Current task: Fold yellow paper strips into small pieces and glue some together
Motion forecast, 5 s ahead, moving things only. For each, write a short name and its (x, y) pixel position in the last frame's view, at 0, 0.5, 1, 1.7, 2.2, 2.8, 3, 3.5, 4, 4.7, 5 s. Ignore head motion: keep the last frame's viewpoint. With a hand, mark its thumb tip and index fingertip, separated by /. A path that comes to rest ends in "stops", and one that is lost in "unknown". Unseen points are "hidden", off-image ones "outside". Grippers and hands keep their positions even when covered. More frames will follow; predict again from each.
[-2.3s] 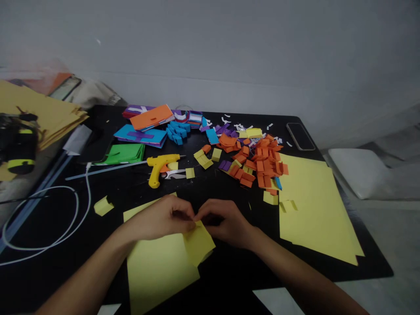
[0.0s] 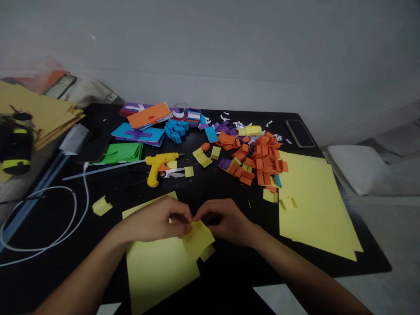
folded yellow paper piece: (198, 239) (197, 238) (197, 237) (200, 225) (200, 229) (213, 220) (214, 219) (207, 226) (200, 228) stops
left hand: (189, 229)/(190, 233) (197, 224)/(190, 232) (195, 224)/(189, 233) (195, 202)/(193, 210) (196, 204)/(194, 211) (198, 208)/(200, 209) (199, 206)/(196, 210) (198, 202)/(193, 208) (197, 204)/(200, 203) (196, 205)/(200, 205) (196, 206)/(200, 208)
right hand: (197, 231)/(193, 223) (195, 232)/(194, 221) (195, 232)/(193, 221) (202, 205)/(200, 206) (199, 212)/(202, 207) (207, 200)/(202, 201) (207, 201)/(201, 201) (202, 205)/(201, 204) (202, 210)/(203, 206) (202, 208)/(204, 211) (202, 211)/(203, 211)

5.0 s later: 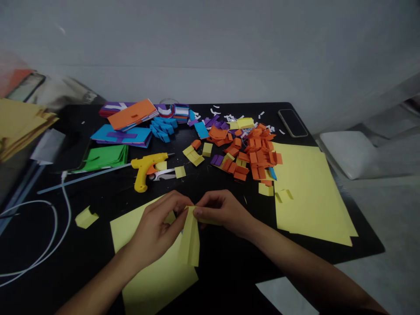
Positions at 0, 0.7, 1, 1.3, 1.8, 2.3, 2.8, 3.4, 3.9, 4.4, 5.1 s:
folded yellow paper piece: (190, 234) (189, 216) (189, 216) (191, 215) (195, 216) (195, 218) (195, 218) (195, 219) (196, 219) (195, 218) (194, 216)
left hand: (188, 209)/(193, 211) (192, 202)/(192, 207) (191, 202)/(191, 205) (193, 207)/(190, 210) (192, 205)/(188, 205) (190, 204)/(192, 203) (189, 205)/(192, 203) (187, 206)/(193, 201) (188, 205)/(192, 202) (187, 201)/(188, 200) (187, 201)/(181, 199)
right hand: (193, 215)/(196, 214) (196, 202)/(198, 201) (195, 207)/(191, 193) (193, 205)/(194, 202) (195, 204)/(193, 198) (195, 203)/(195, 199) (196, 203)/(194, 197) stops

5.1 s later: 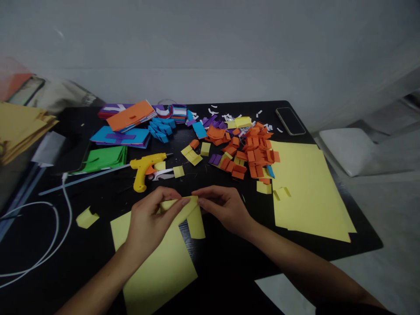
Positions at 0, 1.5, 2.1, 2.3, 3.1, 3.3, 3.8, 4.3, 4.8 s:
right hand: (196, 202)/(192, 195) (195, 203)/(194, 196) (191, 205)/(194, 205) (193, 204)/(195, 206) (198, 196)/(196, 208) (197, 199)/(196, 209) (196, 201)/(196, 211) (196, 203)/(194, 212) (197, 200)/(199, 212)

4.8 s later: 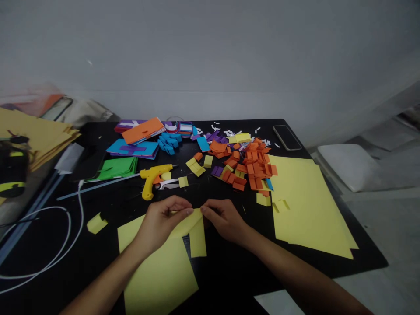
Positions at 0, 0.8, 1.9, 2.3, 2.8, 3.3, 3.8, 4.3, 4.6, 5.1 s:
folded yellow paper piece: (194, 226) (202, 215) (198, 237) (205, 248) (197, 216) (191, 225) (189, 227) (192, 220) stops
left hand: (194, 210)/(191, 210) (193, 238)/(202, 221) (188, 243)/(192, 249) (190, 247)/(194, 258) (184, 216)/(189, 201) (188, 201)/(184, 214) (187, 201)/(183, 214) (186, 207)/(190, 208) (184, 221)/(196, 209) (193, 217)/(190, 220)
right hand: (200, 208)/(202, 221) (198, 211)/(204, 199) (202, 224)/(195, 218) (197, 239)/(194, 234) (201, 218)/(195, 213) (201, 216)/(191, 213) (199, 220)/(188, 213) (198, 219)/(192, 209) (197, 219)/(194, 213) (195, 221)/(195, 216)

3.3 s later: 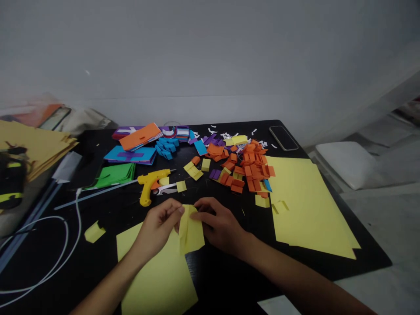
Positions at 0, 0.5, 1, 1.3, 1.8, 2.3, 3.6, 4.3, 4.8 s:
folded yellow paper piece: (190, 230) (188, 232) (190, 225) (193, 226) (191, 226) (192, 222) (194, 220) stops
left hand: (185, 206)/(182, 220) (185, 206)/(182, 219) (184, 213)/(188, 213) (183, 227)/(194, 214) (191, 223)/(188, 225) (190, 217)/(186, 217) (191, 214)/(187, 216) (192, 215)/(187, 213) (193, 218)/(191, 209)
right hand: (200, 221)/(190, 218) (198, 225)/(187, 219) (196, 224)/(190, 214) (196, 225)/(192, 218) (193, 227)/(193, 221) (193, 223)/(192, 212) (193, 219)/(195, 213) (193, 221)/(196, 215) (191, 225)/(193, 214)

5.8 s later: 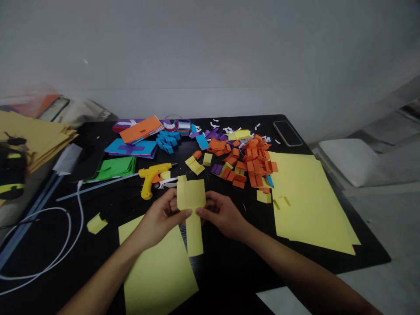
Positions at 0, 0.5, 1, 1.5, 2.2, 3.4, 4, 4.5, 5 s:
folded yellow paper piece: (193, 210) (193, 210) (194, 206) (195, 203) (196, 222) (203, 225) (198, 215) (192, 207) (191, 213)
left hand: (193, 212)/(191, 199) (191, 207)/(190, 194) (189, 203)/(189, 192) (181, 200)/(186, 188) (183, 210)/(188, 210) (198, 214)/(191, 224) (199, 207)/(197, 211) (195, 202)/(190, 202) (193, 208)/(192, 202)
right hand: (194, 212)/(195, 204) (195, 210)/(196, 204) (195, 208)/(199, 203) (198, 204)/(200, 200) (199, 208)/(202, 201) (194, 208)/(202, 203) (201, 205)/(198, 197) (198, 205)/(197, 200) (196, 209)/(196, 205)

